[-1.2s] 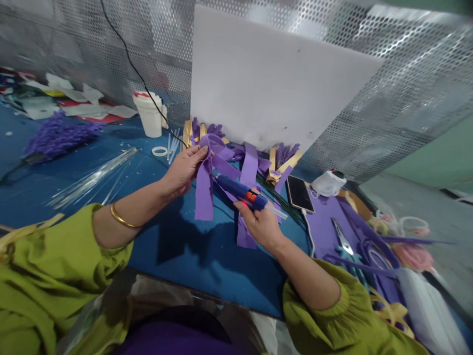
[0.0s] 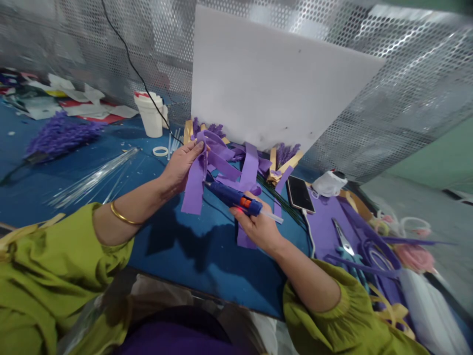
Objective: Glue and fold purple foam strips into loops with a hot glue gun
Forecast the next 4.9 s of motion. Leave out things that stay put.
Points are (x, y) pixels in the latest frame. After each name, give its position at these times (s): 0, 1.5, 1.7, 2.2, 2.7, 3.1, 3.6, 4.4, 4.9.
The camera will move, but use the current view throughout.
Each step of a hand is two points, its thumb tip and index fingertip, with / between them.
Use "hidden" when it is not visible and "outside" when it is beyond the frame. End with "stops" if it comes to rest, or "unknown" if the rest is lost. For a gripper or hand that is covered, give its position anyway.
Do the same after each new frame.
blue hot glue gun: (234, 197) (223, 219) stops
long purple foam strip: (197, 176) (231, 164) (236, 165) (239, 170) (238, 175) (242, 182) (240, 185) (244, 184) (242, 188)
left hand: (209, 141)/(208, 150) (214, 149)/(209, 147) (216, 152)/(211, 150) (224, 165)/(218, 161) (222, 164)/(216, 163) (231, 194)/(237, 171) (232, 193)/(229, 197) (235, 187)/(230, 192) (236, 192)/(235, 191)
right hand: (230, 205)/(241, 213) (244, 199)/(246, 183) (247, 192)/(270, 162) (257, 185)/(261, 171) (259, 185)/(260, 179) (254, 196)/(253, 189) (255, 192)/(253, 194) (257, 184)/(262, 189) (252, 190)/(257, 195)

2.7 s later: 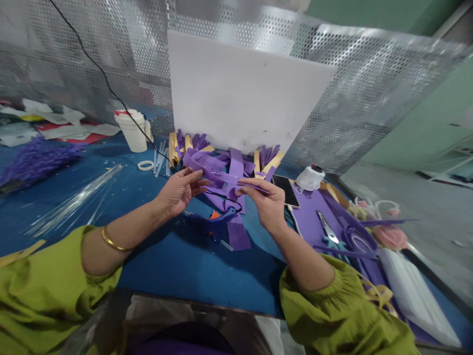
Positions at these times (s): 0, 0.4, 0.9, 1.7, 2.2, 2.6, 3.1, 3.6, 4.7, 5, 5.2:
long purple foam strip: (220, 180) (224, 187) (223, 190) (227, 189) (225, 192) (223, 194) (224, 196) (222, 197) (233, 179) (234, 175) (231, 172)
left hand: (204, 172)/(199, 171) (216, 199)/(219, 176) (216, 199)/(215, 202) (218, 192)/(215, 198) (220, 196)/(220, 196) (220, 196)/(221, 197) (222, 199)/(222, 196) (222, 199)/(222, 199) (212, 185)/(209, 189) (205, 178)/(202, 181) (198, 171)/(194, 175)
right hand: (240, 188)/(240, 182) (236, 198)/(234, 192) (236, 195)/(235, 197) (238, 187)/(243, 191) (234, 193)/(239, 197) (230, 199)/(233, 202) (226, 203)/(229, 206) (227, 202)/(227, 205) (259, 175)/(262, 179) (268, 172)/(269, 176) (268, 171)/(271, 176)

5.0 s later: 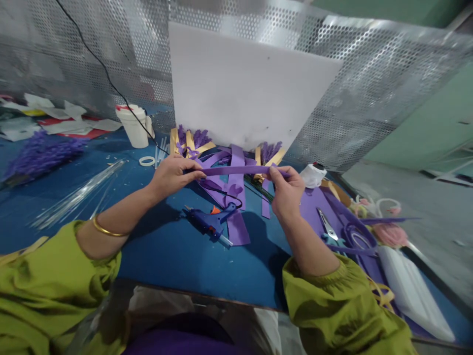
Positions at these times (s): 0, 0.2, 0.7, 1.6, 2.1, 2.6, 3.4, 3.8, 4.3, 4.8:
blue hot glue gun: (207, 222) (207, 222) (207, 222) (207, 222) (207, 222) (207, 222) (236, 190) (235, 188) (232, 190) (231, 189)
long purple foam strip: (235, 171) (232, 168) (223, 163) (195, 144) (178, 159) (166, 149) (156, 147) (166, 156) (175, 163) (176, 164)
left hand: (206, 174)/(204, 177) (199, 167)/(195, 171) (176, 162)/(171, 166) (154, 122)/(158, 144) (212, 173)/(211, 174) (198, 158)/(196, 159) (196, 157)/(194, 157) (204, 165)/(202, 164) (206, 169)/(205, 168) (207, 170)/(205, 169)
right hand: (269, 168)/(270, 172) (270, 167)/(272, 173) (274, 167)/(278, 173) (254, 173)/(254, 172) (226, 196)/(217, 184) (236, 206)/(218, 197) (231, 198)/(229, 191) (228, 198)/(230, 197) (226, 198)/(231, 198) (225, 197)/(232, 200)

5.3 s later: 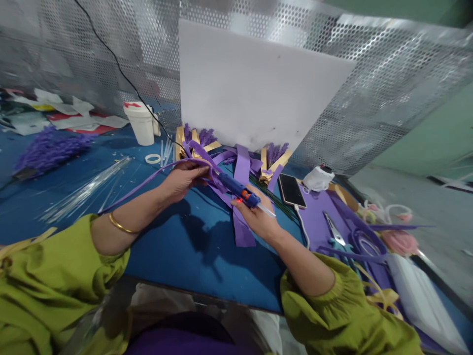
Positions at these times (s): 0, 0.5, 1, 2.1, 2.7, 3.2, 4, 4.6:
blue hot glue gun: (239, 189) (239, 189) (239, 190) (239, 189) (239, 190) (238, 190) (244, 185) (216, 214)
long purple foam strip: (185, 161) (185, 160) (183, 156) (180, 147) (180, 144) (180, 144) (180, 145) (185, 156)
left hand: (214, 168)/(211, 168) (212, 167)/(210, 166) (209, 163)/(206, 163) (200, 154)/(198, 153) (196, 150)/(194, 151) (195, 150)/(194, 150) (194, 150)/(193, 151) (204, 159)/(201, 159)
right hand: (232, 198)/(242, 202) (231, 198)/(244, 203) (231, 198)/(245, 204) (232, 198)/(247, 204) (231, 198)/(247, 205) (231, 199)/(246, 205) (236, 194)/(243, 198) (236, 220)/(218, 208)

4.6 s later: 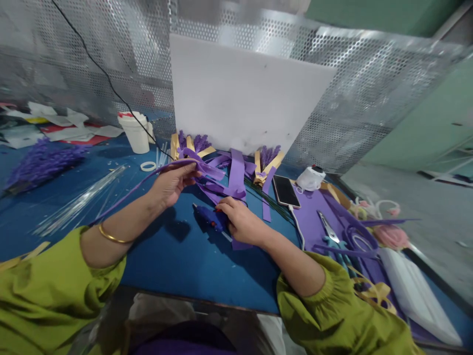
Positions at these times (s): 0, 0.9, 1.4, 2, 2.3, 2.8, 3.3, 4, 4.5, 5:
long purple foam strip: (179, 163) (216, 184) (224, 189) (228, 194) (228, 195) (228, 200) stops
left hand: (198, 164)/(195, 165) (216, 185)/(212, 183) (225, 203)/(219, 185) (225, 204)/(221, 211) (225, 201)/(221, 209) (224, 205)/(227, 207) (224, 204)/(226, 206) (224, 202)/(224, 203) (226, 204)/(226, 204) (226, 204)/(226, 209)
right hand: (232, 223)/(214, 212) (238, 195)/(241, 193) (241, 192)/(242, 194) (236, 193)/(241, 195) (235, 192)/(244, 194) (228, 199)/(234, 190) (225, 202)/(233, 193) (233, 195)/(241, 191) (229, 198)/(236, 196) (229, 197)/(233, 194)

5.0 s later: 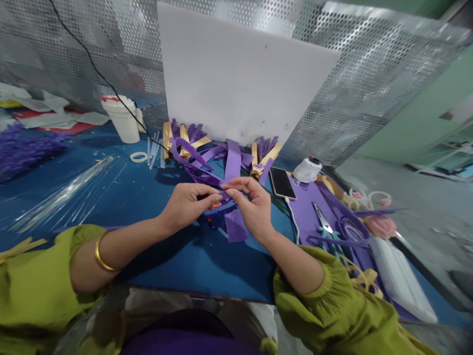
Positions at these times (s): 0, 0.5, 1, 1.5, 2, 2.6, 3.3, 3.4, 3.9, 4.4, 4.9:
long purple foam strip: (223, 192) (222, 190) (225, 187) (229, 193) (226, 191) (224, 193) (227, 196) (226, 196) (226, 195) (224, 195) (214, 209)
left hand: (222, 196)/(222, 201) (222, 195)/(220, 204) (222, 195)/(221, 203) (224, 201)/(222, 212) (221, 200)/(220, 209) (224, 190)/(222, 206) (227, 204)/(219, 208) (227, 203)/(218, 208) (227, 204)/(217, 208) (226, 200)/(218, 208) (227, 207)/(222, 214)
right hand: (226, 190)/(230, 186) (226, 190)/(229, 184) (239, 178)/(233, 177) (224, 193)/(225, 192) (236, 180)/(235, 182) (239, 180)/(235, 183) (219, 197)/(224, 200) (225, 191)/(229, 198) (233, 183)/(234, 187) (230, 186)/(230, 189) (220, 197)/(221, 202)

